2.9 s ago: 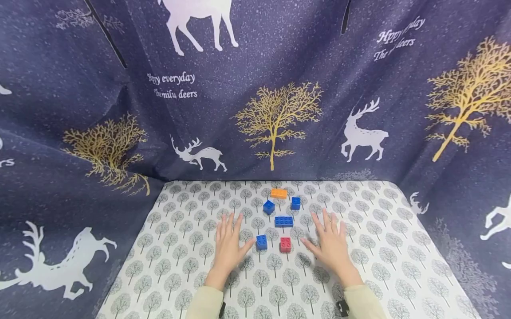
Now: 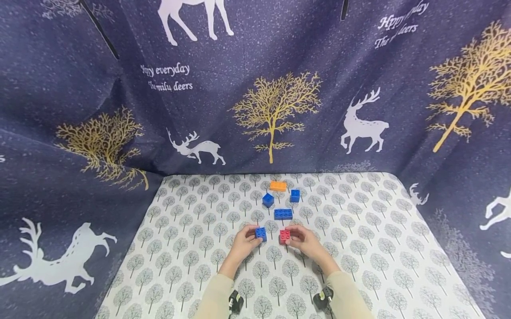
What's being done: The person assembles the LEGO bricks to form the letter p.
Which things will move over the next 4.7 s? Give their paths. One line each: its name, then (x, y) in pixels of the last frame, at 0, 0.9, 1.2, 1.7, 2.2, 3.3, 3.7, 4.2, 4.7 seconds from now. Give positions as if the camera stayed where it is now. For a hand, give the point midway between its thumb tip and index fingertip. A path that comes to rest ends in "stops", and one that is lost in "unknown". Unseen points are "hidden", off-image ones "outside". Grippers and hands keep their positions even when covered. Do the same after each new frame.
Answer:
blue square brick: (261, 234) (260, 233) (261, 233) (260, 232) (264, 228) (274, 232) stops
left hand: (259, 234) (259, 234) (259, 233) (260, 232) (263, 228) (272, 232) stops

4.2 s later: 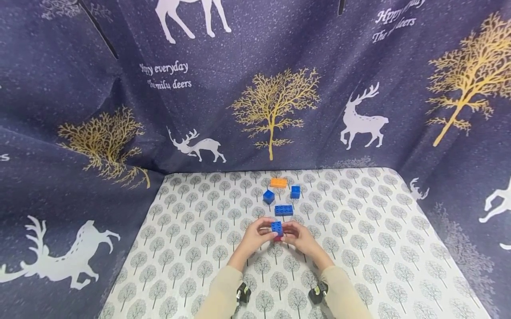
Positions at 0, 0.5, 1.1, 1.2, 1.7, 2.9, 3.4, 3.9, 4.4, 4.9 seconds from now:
right hand: (280, 234) (280, 234) (280, 234) (280, 234) (281, 235) (290, 222) (287, 206) (284, 209) stops

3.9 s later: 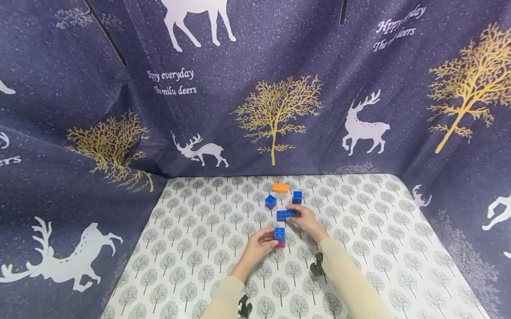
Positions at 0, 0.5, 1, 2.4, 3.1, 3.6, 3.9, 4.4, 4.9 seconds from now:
long blue brick: (286, 215) (287, 215) (288, 215) (286, 227) stops
right hand: (286, 214) (286, 215) (287, 215) (286, 228) stops

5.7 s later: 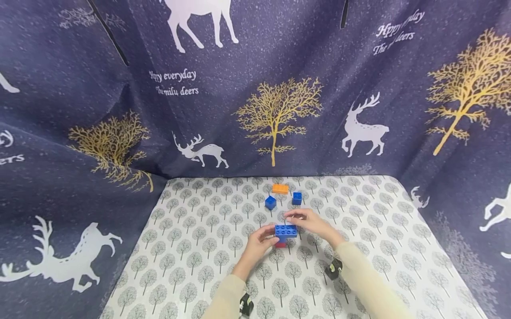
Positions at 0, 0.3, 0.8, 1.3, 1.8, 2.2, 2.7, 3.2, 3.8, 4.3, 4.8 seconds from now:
blue square brick: (271, 203) (271, 203) (271, 203) (270, 202) (270, 202) (270, 204) (274, 203) (280, 203) (282, 213) (285, 221) (281, 224)
right hand: (286, 218) (285, 206) (276, 200) (270, 201) (268, 202) (268, 202) (273, 201) (278, 203) (280, 214) (281, 222) (278, 225)

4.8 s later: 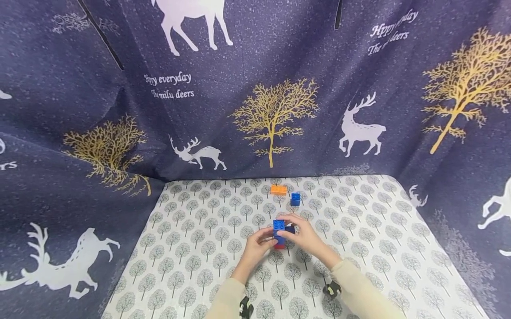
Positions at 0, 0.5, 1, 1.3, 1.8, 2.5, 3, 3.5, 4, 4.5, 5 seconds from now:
blue square brick: (295, 199) (295, 199) (295, 199) (295, 199) (295, 199) (295, 199) (295, 199) (295, 200) (296, 202) (297, 205) (295, 217)
right hand: (276, 226) (279, 226) (279, 226) (279, 226) (281, 227) (302, 200) (298, 197) (296, 199) (298, 199) (300, 203) (298, 216)

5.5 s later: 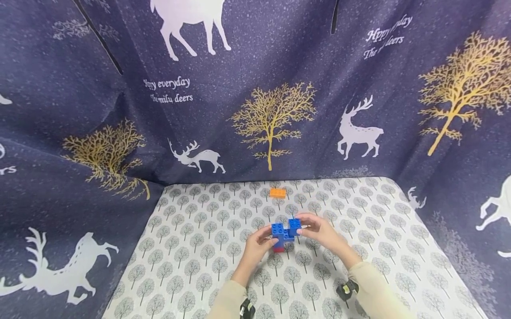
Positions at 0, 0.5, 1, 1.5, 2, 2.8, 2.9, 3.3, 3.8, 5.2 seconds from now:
right hand: (296, 226) (297, 228) (295, 229) (296, 228) (296, 228) (295, 228) (295, 228) (295, 228) (296, 226) (285, 194)

